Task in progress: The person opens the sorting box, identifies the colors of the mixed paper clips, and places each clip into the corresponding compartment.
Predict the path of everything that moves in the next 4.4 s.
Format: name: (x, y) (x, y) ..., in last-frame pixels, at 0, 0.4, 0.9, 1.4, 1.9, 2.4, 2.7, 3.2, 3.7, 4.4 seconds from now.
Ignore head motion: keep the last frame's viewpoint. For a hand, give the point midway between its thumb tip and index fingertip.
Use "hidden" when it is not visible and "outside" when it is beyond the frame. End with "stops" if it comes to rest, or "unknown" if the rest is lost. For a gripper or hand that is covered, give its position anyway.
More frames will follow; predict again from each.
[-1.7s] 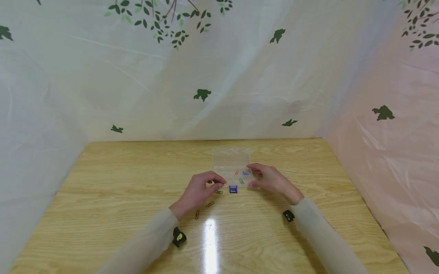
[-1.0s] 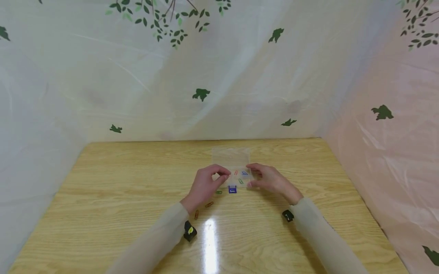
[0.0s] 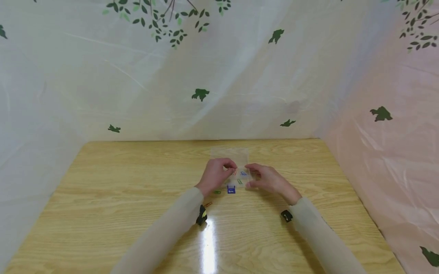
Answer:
green paper clip: (217, 193) (217, 193) (217, 193) (217, 193) (217, 193) (217, 193) (217, 193) (217, 193) (214, 197) (209, 203)
left hand: (236, 169) (238, 169) (238, 171) (239, 167) (236, 163) (230, 172) (226, 184) (219, 197) (216, 198) (210, 201)

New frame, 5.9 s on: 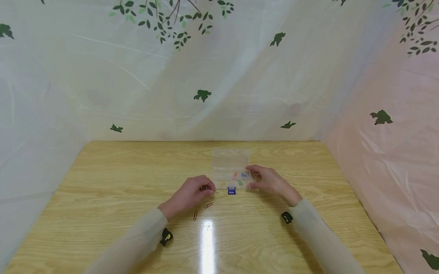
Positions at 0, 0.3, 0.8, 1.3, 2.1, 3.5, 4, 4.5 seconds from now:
green paper clip: (216, 193) (219, 189) (230, 185) (239, 181) (240, 181) hidden hidden hidden
left hand: (214, 192) (217, 190) (229, 184) (237, 180) (240, 178) (239, 175) (229, 174) (223, 183)

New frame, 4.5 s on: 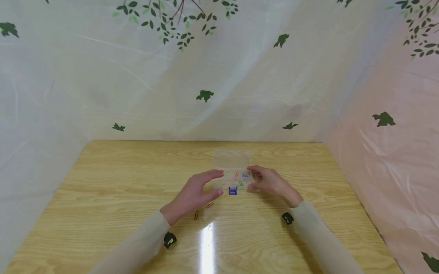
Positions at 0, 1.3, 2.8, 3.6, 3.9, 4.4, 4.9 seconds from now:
red paper clip: (209, 205) (209, 205) (210, 206) (214, 197) (215, 189) (218, 177) (219, 171)
left hand: (224, 183) (214, 207) (211, 206) (213, 197) (214, 189) (216, 176) (217, 171)

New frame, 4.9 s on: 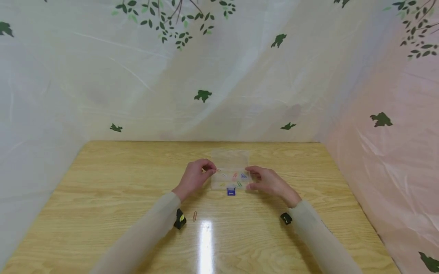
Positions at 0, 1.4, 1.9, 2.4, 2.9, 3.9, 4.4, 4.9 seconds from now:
left hand: (216, 171) (217, 171) (218, 175) (215, 184) (205, 194) (199, 214) (198, 217) (198, 219)

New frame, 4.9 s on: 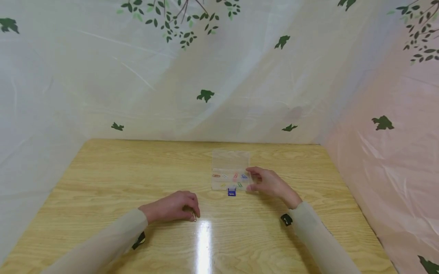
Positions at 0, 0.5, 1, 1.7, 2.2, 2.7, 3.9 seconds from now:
red paper clip: (195, 218) (194, 218) (199, 207) (206, 195) (215, 185) (218, 176) hidden
left hand: (198, 219) (195, 218) (200, 204) (205, 194) (214, 185) (217, 176) (220, 175)

